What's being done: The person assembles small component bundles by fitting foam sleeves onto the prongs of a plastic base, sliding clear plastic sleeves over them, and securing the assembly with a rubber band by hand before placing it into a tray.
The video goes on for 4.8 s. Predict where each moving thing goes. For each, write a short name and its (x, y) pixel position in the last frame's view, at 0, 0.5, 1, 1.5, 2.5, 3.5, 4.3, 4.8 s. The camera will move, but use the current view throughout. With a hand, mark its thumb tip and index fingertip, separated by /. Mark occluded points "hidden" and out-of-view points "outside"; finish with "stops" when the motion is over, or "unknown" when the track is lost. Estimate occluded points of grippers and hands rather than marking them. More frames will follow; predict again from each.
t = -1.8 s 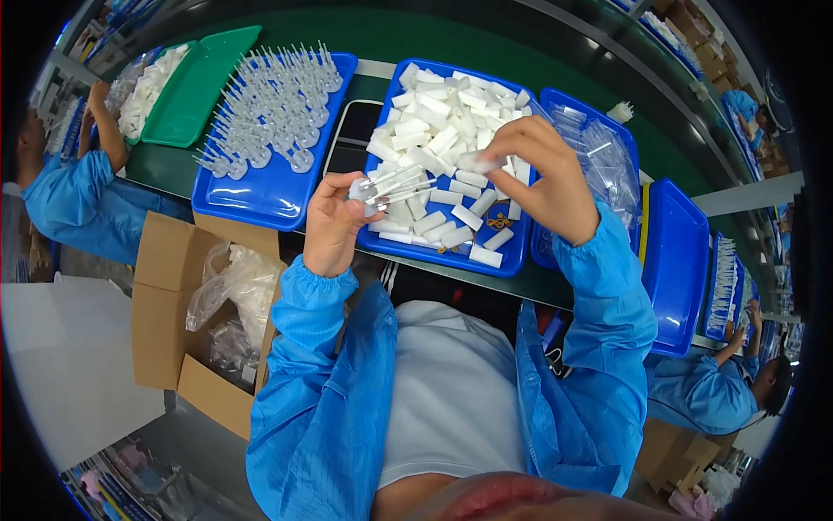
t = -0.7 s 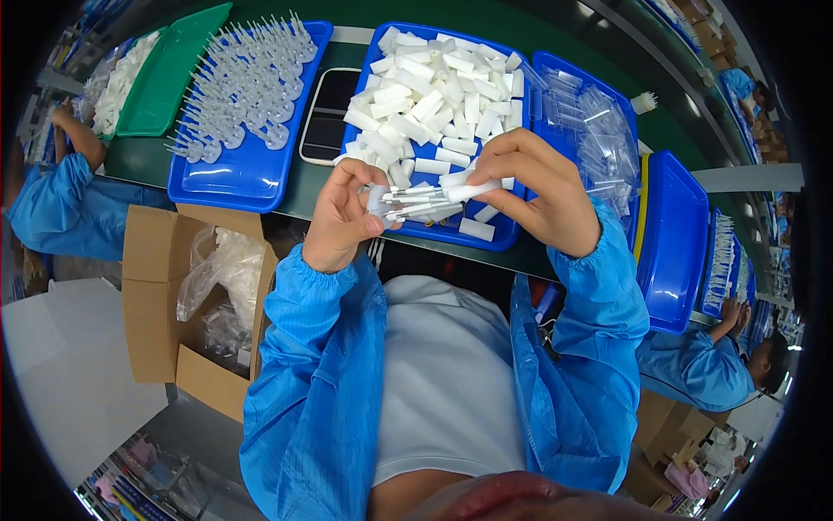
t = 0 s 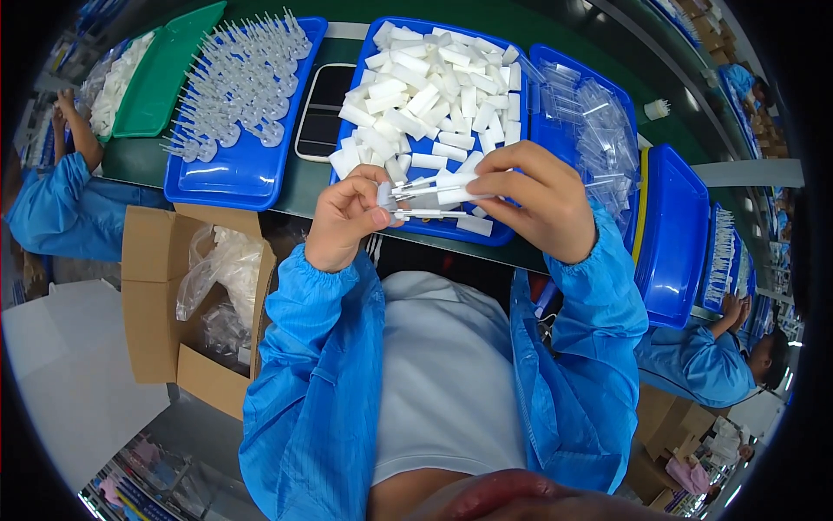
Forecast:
white foam sleeve: (458, 188) (423, 201) (399, 180) (400, 174) (412, 175) (410, 177) (419, 176) (426, 180)
white foam sleeve: hidden hidden hidden (458, 186) (472, 182) (413, 186) (420, 183) hidden
white foam sleeve: (475, 225) (475, 225) (475, 225) (475, 225) (475, 225) (473, 222) (496, 187) (467, 199)
left hand: (391, 213)/(376, 209) (399, 220)/(386, 200) (377, 205)/(375, 173) (380, 201)/(373, 171) (389, 207)/(385, 175) (386, 209)/(386, 165) (394, 204)/(391, 168) (401, 211)/(397, 173)
right hand: (482, 200)/(480, 182) (459, 210)/(449, 185) (460, 197)/(459, 176) (463, 195)/(463, 182) (489, 186)/(475, 173) (491, 229)/(490, 213) (511, 194)/(504, 185) (492, 204)/(479, 191)

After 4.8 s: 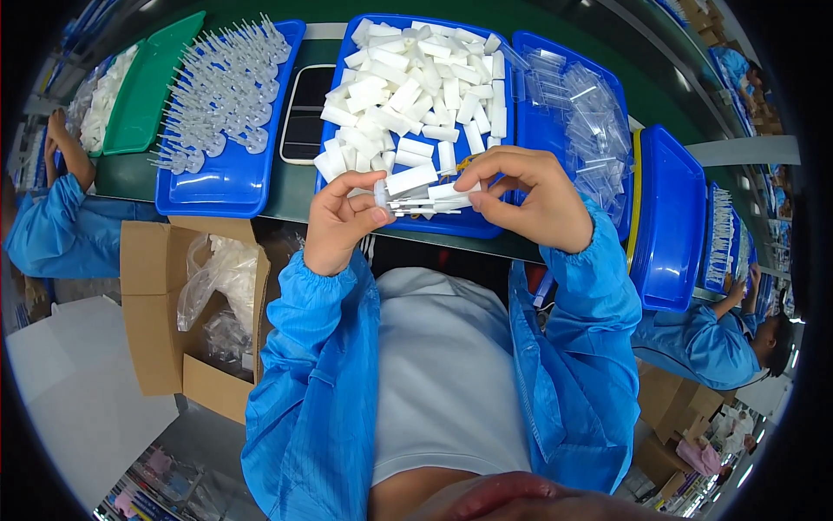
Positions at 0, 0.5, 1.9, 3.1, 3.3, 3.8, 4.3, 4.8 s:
plastic base with prongs: (396, 197) (403, 196) (389, 183) (396, 198) (399, 200) (412, 211) (386, 185) (392, 190)
white foam sleeve: (452, 195) (433, 201) (394, 168) (408, 181) (410, 184) hidden hidden hidden
white foam sleeve: hidden hidden (474, 164) (459, 202) (457, 205) (434, 202) (394, 173) (400, 176)
white foam sleeve: (430, 206) (430, 206) (430, 206) hidden hidden hidden (468, 188) (462, 187)
left hand: (387, 211)/(381, 173) (399, 214)/(394, 175) (374, 197)/(374, 160) (386, 211)/(389, 172) (387, 212)/(391, 174) (403, 217)/(412, 182) (370, 206)/(370, 161) (382, 210)/(380, 166)
right hand: (478, 199)/(464, 186) (457, 215)/(446, 191) (486, 174)/(478, 152) (489, 211)/(467, 202) (483, 218)/(465, 212) (460, 226)/(436, 219) (489, 194)/(483, 179) (470, 202)/(456, 191)

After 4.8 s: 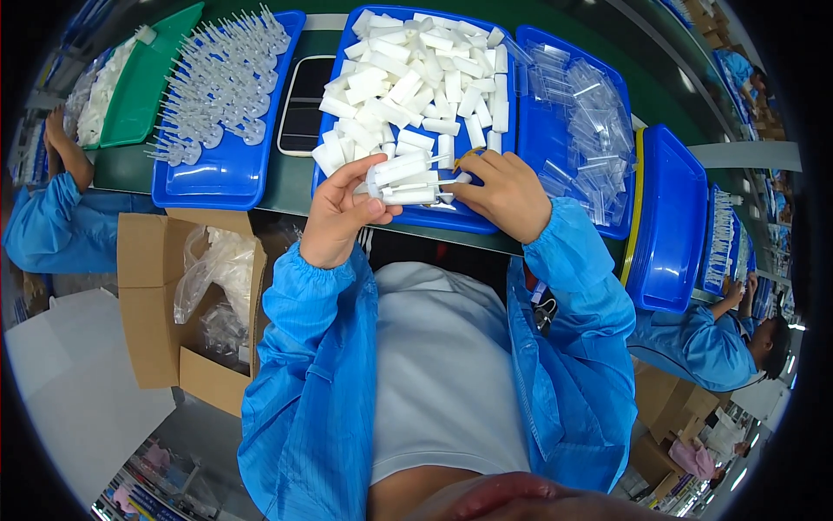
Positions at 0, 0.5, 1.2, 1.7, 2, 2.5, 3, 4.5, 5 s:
plastic base with prongs: (392, 182) (391, 182) (399, 187) (411, 195) (401, 195) (408, 199) (402, 183) (406, 183) (405, 190)
white foam sleeve: (401, 168) (400, 168) (412, 172) (430, 179) hidden hidden hidden hidden hidden
white foam sleeve: (463, 180) (477, 169) (465, 188) (448, 201) (430, 204) (412, 207) hidden hidden hidden
left hand: (382, 202)/(381, 157) (380, 199)/(381, 157) (394, 210)/(391, 162) (408, 216)/(407, 170) (392, 217)/(390, 170) (394, 216)/(397, 175) (389, 201)/(388, 157) (418, 203)/(410, 171) (421, 205)/(415, 178)
right hand: (471, 196)/(457, 184) (489, 180)/(477, 167) (468, 204)/(469, 183) (452, 226)/(447, 199) (455, 217)/(447, 187) (454, 223)/(441, 203) (509, 89)/(517, 78) (470, 197)/(462, 152) (472, 211)/(472, 173)

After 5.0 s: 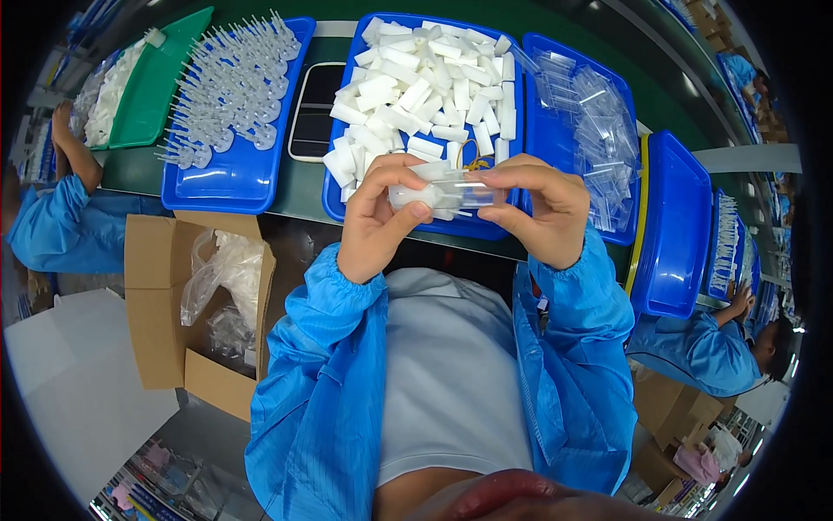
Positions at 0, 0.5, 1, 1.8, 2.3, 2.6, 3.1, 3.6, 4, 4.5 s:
plastic base with prongs: (414, 195) (399, 190) (405, 203) (414, 204) (417, 201) (418, 202) (419, 200) (424, 205) (434, 214) (425, 214)
clear plastic sleeve: (466, 194) (462, 187) (437, 193) (424, 211) (428, 209) (431, 212) (432, 211) hidden hidden hidden
clear plastic sleeve: hidden hidden hidden hidden hidden hidden (519, 106) (484, 184) (469, 204) (471, 203)
left hand: (429, 211)/(423, 184) (397, 193)/(402, 151) (377, 197)/(407, 161) (393, 204)/(403, 186) (410, 223)/(402, 184) (411, 230)/(404, 186) (416, 228)/(407, 184) (425, 230)/(417, 188) (446, 235)/(441, 201) (441, 229)/(436, 195)
right hand: (479, 216)/(479, 179) (481, 208)/(478, 175) (473, 213)/(465, 185) (510, 163)/(507, 139) (509, 153)/(511, 127) (545, 106)/(544, 82) (537, 122)/(531, 106) (500, 199)/(498, 136) (473, 224)/(468, 173) (483, 219)/(474, 173)

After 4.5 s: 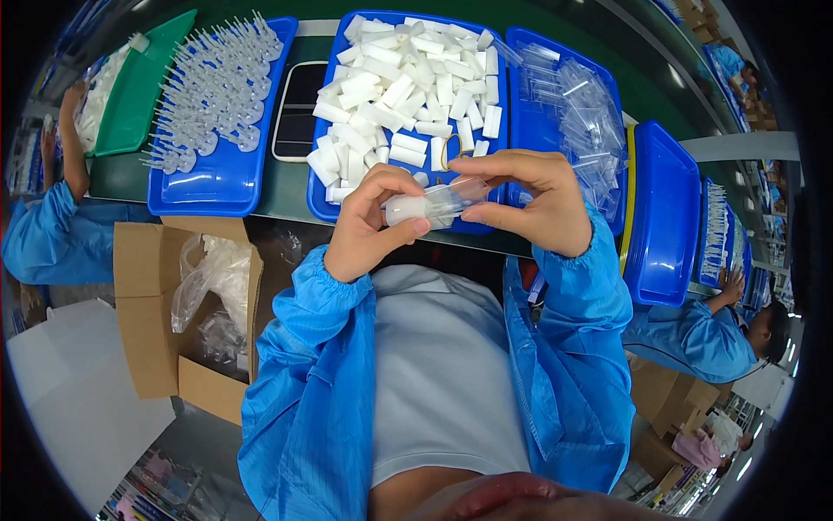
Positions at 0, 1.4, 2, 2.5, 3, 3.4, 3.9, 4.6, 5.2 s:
plastic base with prongs: (411, 210) (408, 208) (400, 210) (419, 225) (403, 212) (412, 206) (408, 206) (412, 205) (417, 208)
clear plastic sleeve: (457, 197) (450, 205) (430, 197) (434, 227) (412, 227) (429, 221) (427, 221) hidden hidden
clear plastic sleeve: hidden hidden hidden hidden hidden (496, 177) (476, 185) (460, 199) (462, 199)
left hand: (428, 225)/(422, 191) (421, 209)/(419, 195) (365, 192)/(391, 177) (385, 209)/(407, 203) (386, 223)/(389, 195) (407, 223)/(406, 179) (405, 220)/(405, 179) (430, 220)/(426, 186) (432, 223)/(429, 192)
right hand: (469, 212)/(459, 167) (468, 219)/(463, 188) (463, 211)/(453, 183) (467, 223)/(449, 204) (549, 170)/(550, 155) (499, 189)/(490, 160) (490, 200)/(485, 166) (469, 217)/(466, 158) (473, 221)/(466, 192)

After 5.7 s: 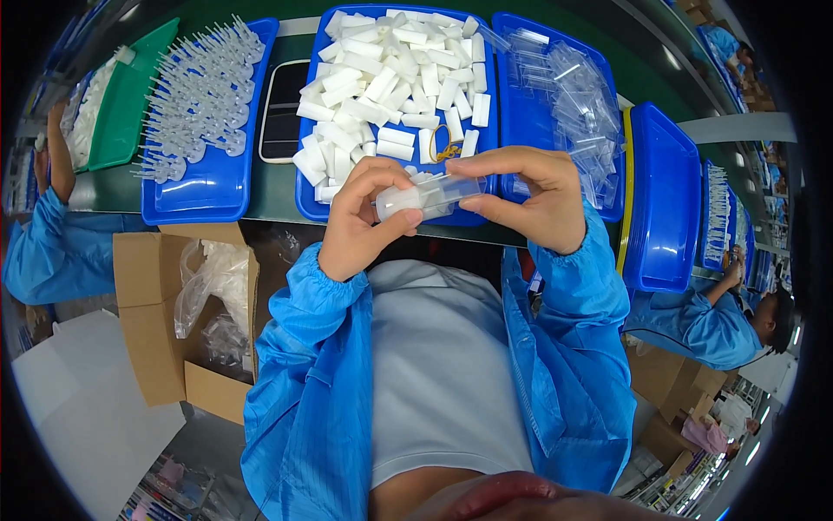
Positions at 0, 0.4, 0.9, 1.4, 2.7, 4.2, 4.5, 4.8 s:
clear plastic sleeve: (452, 189) (452, 188) (442, 200) (413, 194) (424, 204) hidden hidden hidden
clear plastic sleeve: hidden hidden hidden hidden (499, 147) (451, 191) (438, 196) (434, 203)
left hand: (421, 217)/(413, 186) (420, 211)/(411, 179) (414, 212)/(412, 187) (348, 184)/(391, 164) (397, 211)/(394, 173) (418, 217)/(416, 187) (419, 213)/(418, 190) (418, 213)/(415, 199)
right hand: (470, 207)/(461, 169) (471, 206)/(466, 173) (471, 212)/(468, 191) (453, 207)/(444, 182) (497, 169)/(481, 132) (475, 208)/(458, 179) (474, 207)/(459, 186) (476, 214)/(461, 198)

